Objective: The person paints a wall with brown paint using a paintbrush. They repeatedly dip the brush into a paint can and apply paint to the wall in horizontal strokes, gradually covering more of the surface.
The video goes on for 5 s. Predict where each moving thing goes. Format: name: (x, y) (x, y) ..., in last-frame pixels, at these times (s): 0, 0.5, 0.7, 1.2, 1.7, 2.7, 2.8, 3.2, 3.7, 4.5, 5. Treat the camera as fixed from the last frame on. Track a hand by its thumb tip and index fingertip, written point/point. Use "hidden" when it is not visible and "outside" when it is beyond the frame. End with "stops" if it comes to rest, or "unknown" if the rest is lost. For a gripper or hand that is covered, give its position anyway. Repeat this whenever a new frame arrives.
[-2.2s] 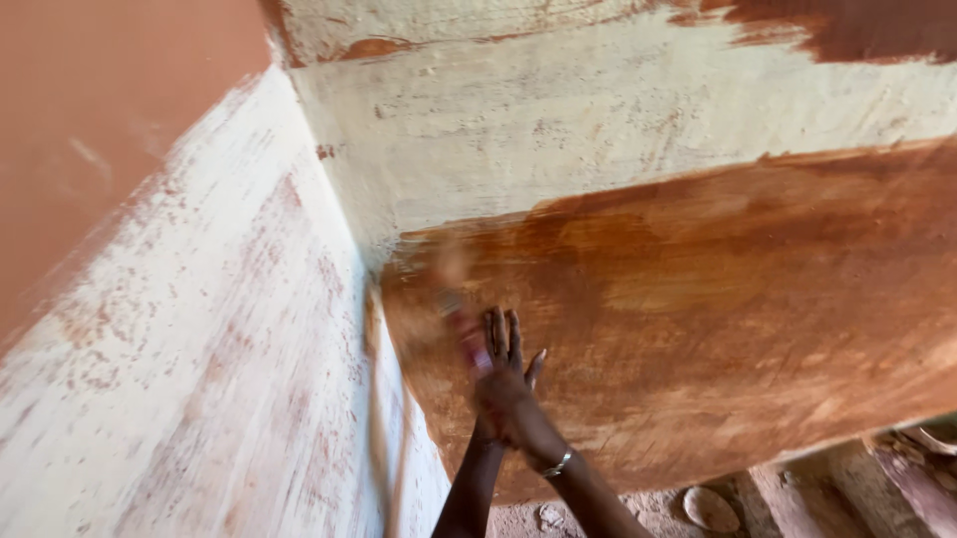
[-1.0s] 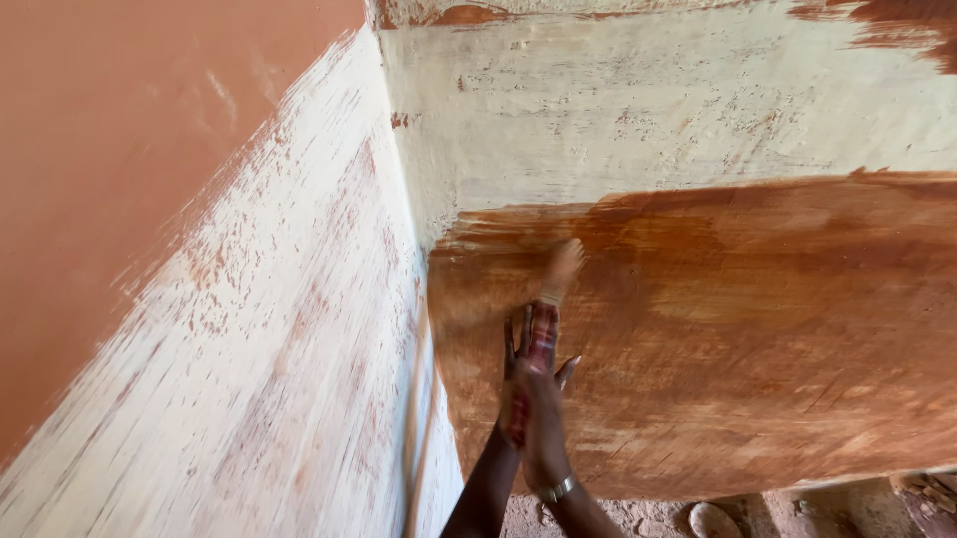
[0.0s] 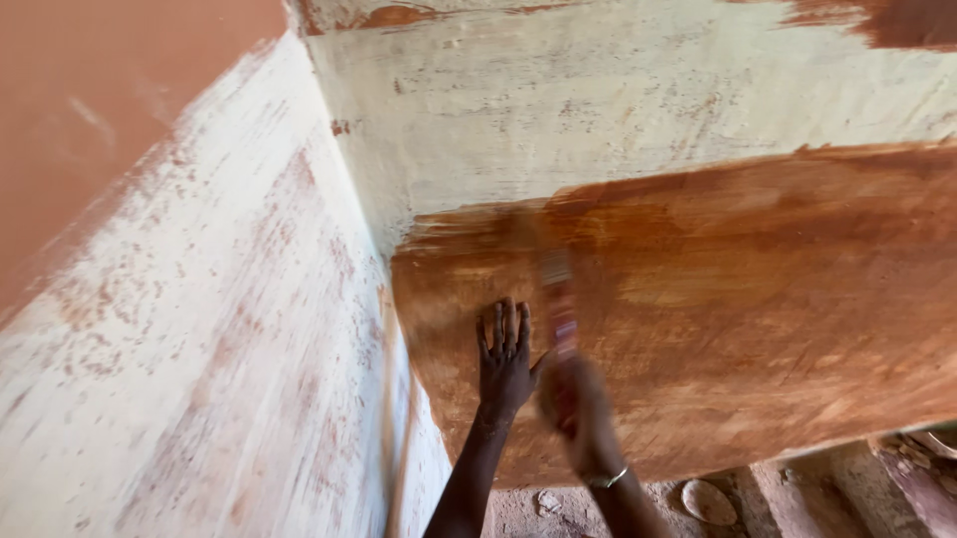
red-handled paintbrush: (562, 321) (527, 340) (655, 317) (615, 317) (508, 338) (574, 309) (521, 325) (652, 313) (622, 313) (633, 326) (507, 323)
left hand: (556, 352)/(521, 305) (539, 350)/(524, 309) (555, 351)/(520, 305) (551, 355)/(517, 308) (551, 356)/(521, 309) (551, 354)/(523, 306) (547, 359)/(525, 312) (550, 355)/(519, 308) (552, 357)/(522, 308) (554, 355)/(523, 306) (511, 351)/(500, 321)
right hand: (571, 358)/(570, 392) (557, 363)/(548, 380) (639, 344)/(625, 369) (605, 354)/(595, 370) (554, 370)/(543, 359) (573, 357)/(566, 345) (549, 364)/(537, 360) (621, 349)/(620, 349) (631, 346)/(607, 356) (605, 345)/(592, 369) (520, 345)/(517, 368)

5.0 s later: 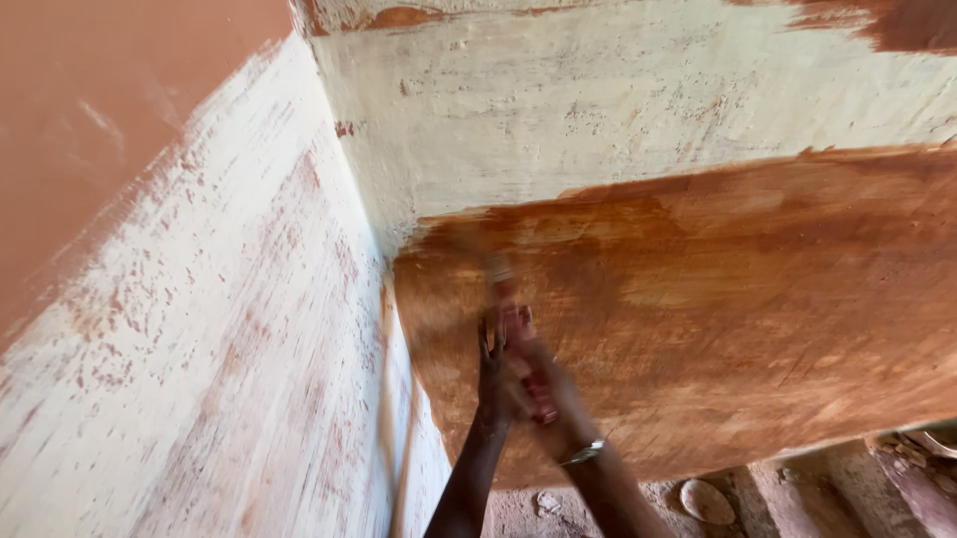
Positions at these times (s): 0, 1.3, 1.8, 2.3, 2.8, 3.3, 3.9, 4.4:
red-handled paintbrush: (513, 321) (531, 341) (585, 347) (716, 291) (932, 295) (758, 313) (577, 346) (587, 320)
left hand: (514, 349)/(504, 318) (552, 351)/(526, 305) (617, 353)/(595, 307) (697, 369)/(661, 306) (687, 357)/(676, 313) (658, 367)/(653, 318) (625, 379)/(611, 335) (583, 376)/(570, 331)
right hand: (526, 344)/(522, 367) (558, 358)/(552, 377) (613, 353)/(608, 378) (721, 323)/(709, 350) (928, 312)/(882, 332) (754, 341)/(739, 355) (598, 386)/(593, 404) (586, 360)/(583, 381)

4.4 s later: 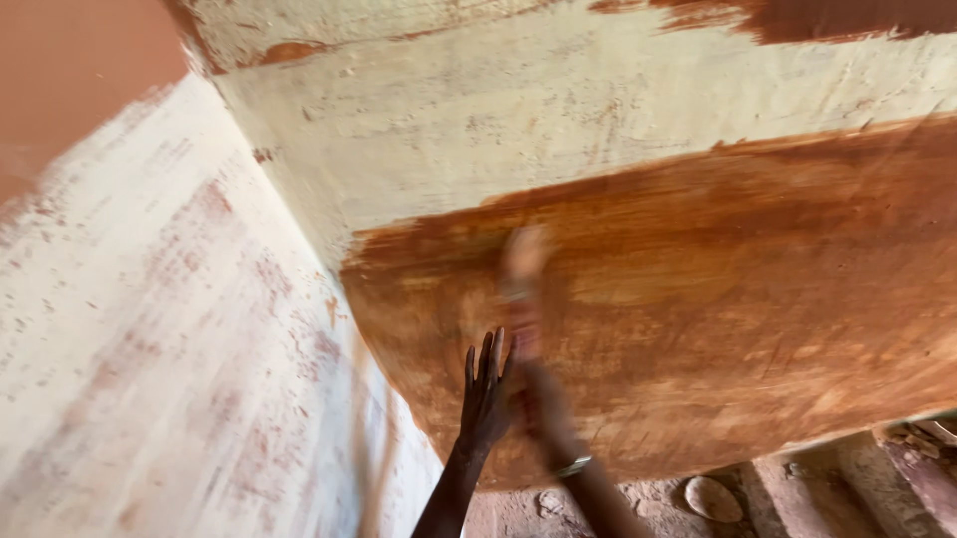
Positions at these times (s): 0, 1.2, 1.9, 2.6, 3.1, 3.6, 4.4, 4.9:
red-handled paintbrush: (523, 326) (590, 317) (700, 295) (812, 276) (723, 303) (876, 272) (724, 314) (812, 272)
left hand: (531, 380)/(514, 336) (514, 382)/(494, 341) (611, 348)/(595, 303) (709, 342)/(693, 296) (722, 355)/(683, 309) (713, 362)/(710, 314) (721, 362)/(712, 315) (670, 359)/(668, 311)
right hand: (523, 364)/(520, 385) (590, 347)/(579, 349) (708, 318)/(694, 333) (810, 303)/(792, 312) (740, 316)/(736, 348) (867, 291)/(858, 314) (757, 336)/(745, 351) (809, 305)/(795, 321)

